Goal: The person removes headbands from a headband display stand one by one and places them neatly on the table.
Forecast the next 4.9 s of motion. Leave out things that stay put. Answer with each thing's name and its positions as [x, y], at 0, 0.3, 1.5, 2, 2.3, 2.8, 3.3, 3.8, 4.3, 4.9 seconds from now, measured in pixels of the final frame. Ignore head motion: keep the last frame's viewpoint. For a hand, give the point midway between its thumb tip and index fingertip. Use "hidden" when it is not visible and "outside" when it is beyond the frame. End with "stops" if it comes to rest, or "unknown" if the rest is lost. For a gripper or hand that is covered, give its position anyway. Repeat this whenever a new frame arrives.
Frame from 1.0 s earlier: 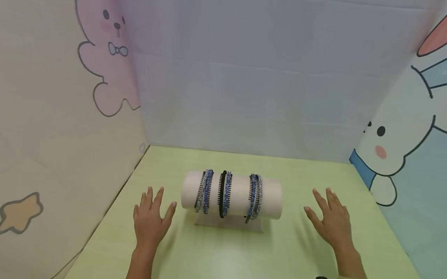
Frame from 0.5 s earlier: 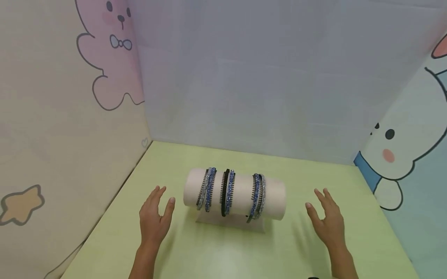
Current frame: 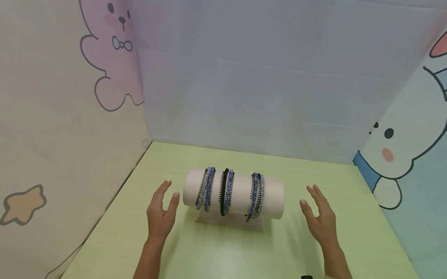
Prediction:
left hand: [173, 189] [177, 184] [195, 172] stops
right hand: [304, 195] [301, 193] [285, 182] [281, 179] [280, 178] [276, 178] [266, 178] [260, 182] [258, 187] [256, 190]

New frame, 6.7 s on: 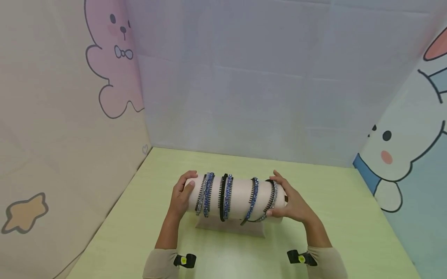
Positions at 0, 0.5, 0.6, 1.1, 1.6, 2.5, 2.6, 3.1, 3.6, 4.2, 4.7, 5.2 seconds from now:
silver rhinestone headband: [275, 196] [278, 196] [278, 195] [278, 196] [284, 196] [290, 197] [291, 197] [294, 199] [297, 203] [297, 208] [301, 213] [306, 214]
right hand: [268, 194] [270, 193] [270, 193] [270, 195] [275, 194] [282, 193] [283, 193] [286, 193] [289, 197] [289, 200] [295, 205] [305, 207]

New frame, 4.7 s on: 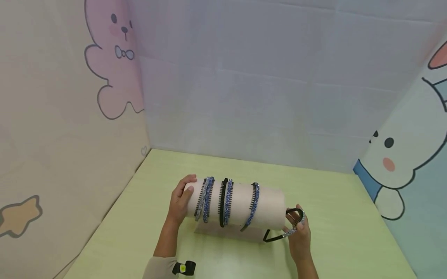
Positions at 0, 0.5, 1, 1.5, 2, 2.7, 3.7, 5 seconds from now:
silver rhinestone headband: [302, 220] [307, 221] [307, 218] [303, 206] [299, 199] [295, 197] [294, 194] [295, 192]
right hand: [296, 212] [306, 213] [310, 210] [306, 201] [300, 190] [293, 189] stops

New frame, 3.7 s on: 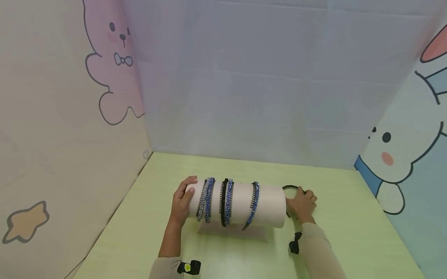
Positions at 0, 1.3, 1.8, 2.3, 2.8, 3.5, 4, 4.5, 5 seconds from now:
right hand: [290, 191] [291, 188] [297, 187] [288, 184] [270, 181] [254, 189] [251, 196] [252, 198] [254, 198]

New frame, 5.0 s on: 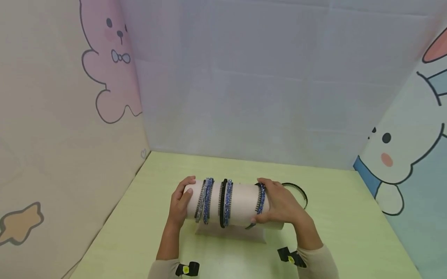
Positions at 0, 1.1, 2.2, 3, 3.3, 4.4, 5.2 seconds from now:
blue rhinestone headband: [262, 199] [278, 201] [282, 200] [284, 200] [287, 200] [295, 209] [305, 216]
right hand: [254, 199] [270, 197] [275, 199] [276, 199] [279, 199] [288, 203] [300, 209]

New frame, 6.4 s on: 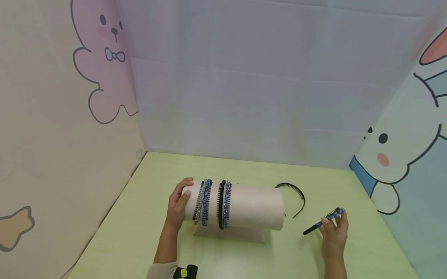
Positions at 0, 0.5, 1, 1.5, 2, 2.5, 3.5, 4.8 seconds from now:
blue rhinestone headband: [331, 216] [339, 209] [335, 199] [331, 191] [325, 191] [323, 192] stops
right hand: [333, 214] [342, 208] [339, 199] [334, 192] [326, 193] [322, 196] stops

